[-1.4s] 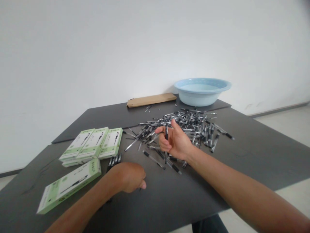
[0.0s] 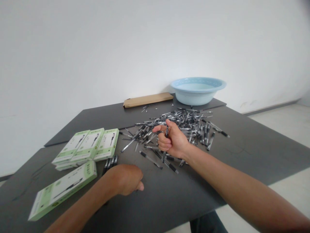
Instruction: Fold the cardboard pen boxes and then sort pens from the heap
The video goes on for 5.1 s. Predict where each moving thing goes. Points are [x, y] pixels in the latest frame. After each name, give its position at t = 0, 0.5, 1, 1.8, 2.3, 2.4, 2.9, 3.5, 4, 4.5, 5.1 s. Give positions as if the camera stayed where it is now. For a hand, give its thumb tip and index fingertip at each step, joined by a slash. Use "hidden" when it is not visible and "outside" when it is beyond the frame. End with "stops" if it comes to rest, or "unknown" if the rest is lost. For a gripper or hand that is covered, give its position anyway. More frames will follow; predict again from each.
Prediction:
capped black gel pen: [165, 144] [164, 143] [161, 142] [157, 158] [131, 202] [123, 204] [98, 191] [103, 210] stops
clear pen barrel with black grip: [151, 160] [151, 160] [151, 160] [151, 160] [151, 160] [151, 160] [151, 160] [145, 157] [145, 148] [138, 151] [132, 152]
left hand: [137, 191]/[136, 193] [137, 191]/[137, 192] [136, 191]/[136, 192] [138, 173]/[137, 167] [135, 165]/[131, 148] [134, 171]/[128, 157] [119, 191]/[119, 168] [113, 221]/[118, 183] [130, 205]/[129, 177] [147, 159]/[140, 142] [137, 165]/[136, 165]
right hand: [165, 120]/[155, 130] [171, 117]/[157, 128] [161, 126]/[156, 129] [149, 139]/[149, 142] [134, 147]/[134, 148] [129, 152]/[130, 151] [119, 172]/[123, 164] [146, 156]/[149, 152] [145, 153]/[147, 152] [138, 147]/[138, 147] [133, 161]/[130, 154]

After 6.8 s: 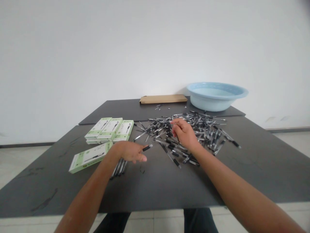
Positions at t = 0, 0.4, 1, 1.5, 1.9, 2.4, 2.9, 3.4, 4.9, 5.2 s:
thin black ink refill: [177, 138] [176, 130] [169, 138] [170, 137] [170, 139] [165, 143] [164, 141] [166, 141] [163, 141] [159, 135]
small silver pen tip cone: hidden hidden hidden hidden hidden hidden hidden hidden [175, 132] [175, 125]
left hand: [146, 160]/[145, 156] [147, 160]/[146, 162] [148, 162]/[143, 169] [148, 162]/[144, 167] [148, 163]/[143, 169] [148, 163]/[142, 170] [147, 161]/[142, 165] [147, 161]/[141, 167] [145, 160]/[138, 169] [143, 157]/[136, 166]
right hand: [173, 126]/[171, 123] [174, 127]/[168, 132] [167, 138]/[164, 140] [167, 139]/[164, 141] [162, 144]/[160, 145] [156, 159]/[154, 159] [175, 132]/[175, 134] [168, 135]/[168, 134] [174, 127]/[175, 127] [175, 127]/[176, 125]

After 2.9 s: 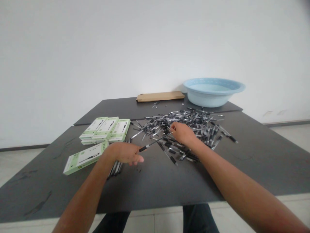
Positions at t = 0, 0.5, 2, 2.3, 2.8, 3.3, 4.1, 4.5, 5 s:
thin black ink refill: [160, 139] [162, 139] [159, 139] [155, 133] [156, 134] [156, 135] [152, 141] hidden hidden
small silver pen tip cone: hidden hidden [171, 129] [170, 123] [169, 126] [166, 129] [156, 139] [154, 143] [153, 146]
left hand: [143, 160]/[138, 164] [143, 160]/[137, 166] [141, 160]/[134, 168] [139, 156]/[132, 165] [140, 157]/[134, 166] [140, 157]/[137, 164] [142, 159]/[144, 157] [142, 160]/[138, 167] [143, 161]/[136, 170]
right hand: [172, 129]/[172, 131] [165, 133]/[165, 132] [170, 124]/[171, 124] [169, 124]/[171, 123] [170, 126]/[169, 125] [167, 129]/[165, 129] [158, 139]/[157, 139] [156, 144]/[154, 143] [155, 146]/[152, 145]

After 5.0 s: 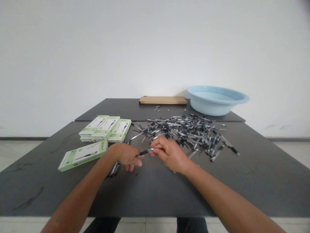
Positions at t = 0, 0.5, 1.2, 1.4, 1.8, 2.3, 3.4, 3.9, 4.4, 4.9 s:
right hand: [155, 150]/[152, 149] [156, 151]/[153, 150] [155, 152]/[154, 150] [155, 152]/[153, 150] [157, 149]/[155, 148] [157, 150]/[155, 148] [156, 153]/[154, 151] [155, 155]/[154, 152] [155, 155]/[154, 154] [154, 157]/[150, 149]

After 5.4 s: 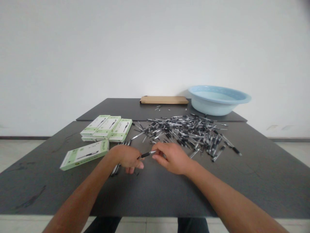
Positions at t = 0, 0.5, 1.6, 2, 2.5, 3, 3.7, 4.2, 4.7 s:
right hand: [155, 158]/[153, 154] [155, 156]/[153, 154] [153, 159]/[150, 150] [152, 157]/[152, 157] [152, 158]/[152, 157] [150, 162]/[150, 156] [151, 161]/[152, 161] [152, 161]/[149, 151] [186, 127]/[185, 128]

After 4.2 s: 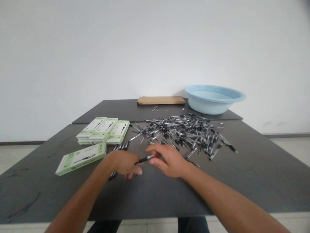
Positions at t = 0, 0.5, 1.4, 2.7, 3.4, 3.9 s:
clear pen cap: hidden hidden hidden hidden [171, 124] [154, 148]
right hand: [149, 162]/[147, 152] [183, 127]/[182, 128] [174, 137]/[173, 138] [169, 135]/[170, 134] [172, 128]/[169, 122] [152, 152]/[155, 148]

